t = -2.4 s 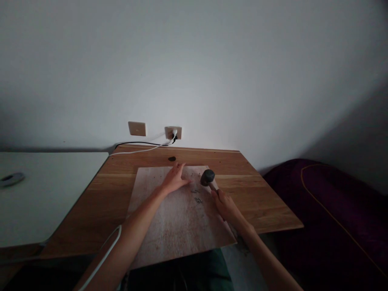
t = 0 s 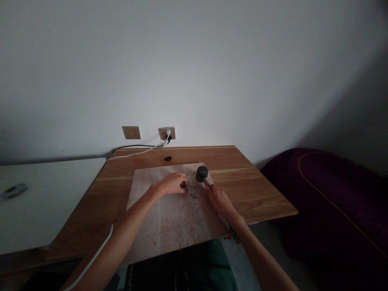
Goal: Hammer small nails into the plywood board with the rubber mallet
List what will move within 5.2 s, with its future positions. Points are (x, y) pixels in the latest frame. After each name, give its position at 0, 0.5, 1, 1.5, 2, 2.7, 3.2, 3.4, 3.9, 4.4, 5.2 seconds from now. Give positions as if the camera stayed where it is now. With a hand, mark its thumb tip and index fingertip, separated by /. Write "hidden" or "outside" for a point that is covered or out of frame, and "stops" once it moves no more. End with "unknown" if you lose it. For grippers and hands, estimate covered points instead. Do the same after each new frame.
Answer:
left hand: (183, 189)/(183, 190) (183, 188)/(182, 190) (182, 187)/(181, 190) (181, 186)/(183, 188) (181, 187)/(182, 189) (168, 177)/(170, 178) (170, 174)/(172, 176) (171, 174)/(173, 175) (173, 174)/(175, 176) (173, 171)/(174, 173) (174, 169)/(176, 169)

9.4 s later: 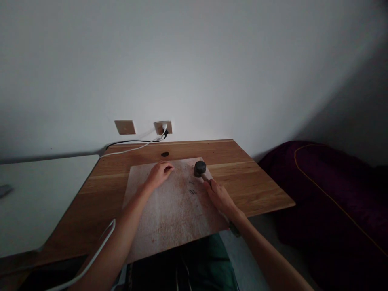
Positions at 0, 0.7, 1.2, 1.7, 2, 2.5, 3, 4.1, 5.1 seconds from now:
rubber mallet with black head: (202, 175) (179, 163) (182, 167) (176, 168) (180, 166) (177, 167) (181, 163) (180, 168) (179, 169)
right hand: (206, 183)/(206, 189) (182, 170)/(182, 176) (184, 173)/(187, 180) (178, 173)/(181, 180) (182, 173)/(183, 180) (180, 173)/(182, 180) (183, 170)/(183, 176) (182, 174)/(183, 180) (182, 176)/(183, 182)

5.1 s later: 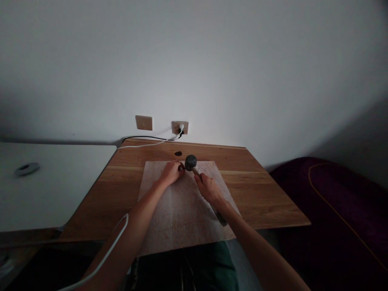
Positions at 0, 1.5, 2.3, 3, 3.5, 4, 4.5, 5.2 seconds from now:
rubber mallet with black head: (194, 169) (207, 178) stops
left hand: (182, 171)/(184, 170) (185, 169)/(185, 170) (185, 169)/(186, 169) (199, 184)/(199, 186) (198, 183)/(200, 187) (174, 167)/(175, 168) (177, 166)/(180, 167) (178, 168)/(180, 168)
right hand: (196, 176)/(196, 182) (208, 181)/(210, 181) stops

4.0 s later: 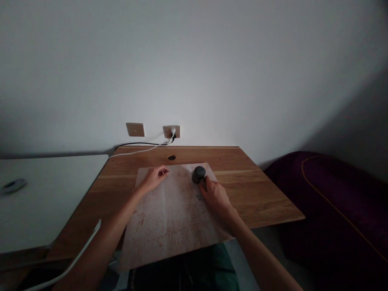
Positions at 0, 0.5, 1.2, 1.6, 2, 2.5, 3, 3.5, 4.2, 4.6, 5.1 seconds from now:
right hand: (202, 184)/(203, 184) (202, 184)/(203, 184) (202, 184)/(203, 185) (204, 184)/(203, 184) (203, 184)/(203, 185) (203, 184)/(203, 185) (203, 184)/(203, 185) (203, 184)/(203, 185) (203, 184)/(203, 185) (202, 186)/(205, 185) (215, 211)/(218, 209)

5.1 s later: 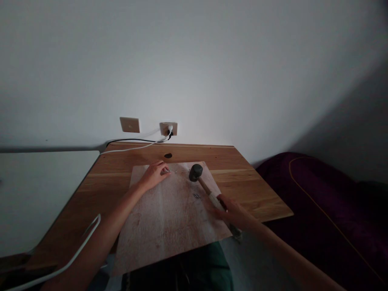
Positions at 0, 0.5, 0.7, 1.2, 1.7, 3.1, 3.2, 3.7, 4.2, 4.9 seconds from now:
rubber mallet with black head: (201, 181) (200, 181) (200, 180) (191, 161) (178, 176) (182, 168) (183, 165) (180, 172) (175, 174) (206, 189)
left hand: (169, 173)/(168, 172) (169, 172)/(168, 173) (169, 172)/(168, 174) (167, 173)/(169, 173) (171, 176)/(169, 166) (169, 172)/(170, 173) (170, 174)/(171, 169) (169, 172)/(170, 173) (171, 177)/(169, 164) (179, 181)/(182, 176)
right hand: (212, 210)/(215, 208) (208, 201)/(209, 209) (202, 202)/(210, 206) (196, 186)/(205, 192) (183, 197)/(193, 202) (185, 193)/(193, 198) (184, 192)/(192, 196) (182, 197)/(191, 200) (181, 197)/(189, 201) (213, 219)/(213, 223)

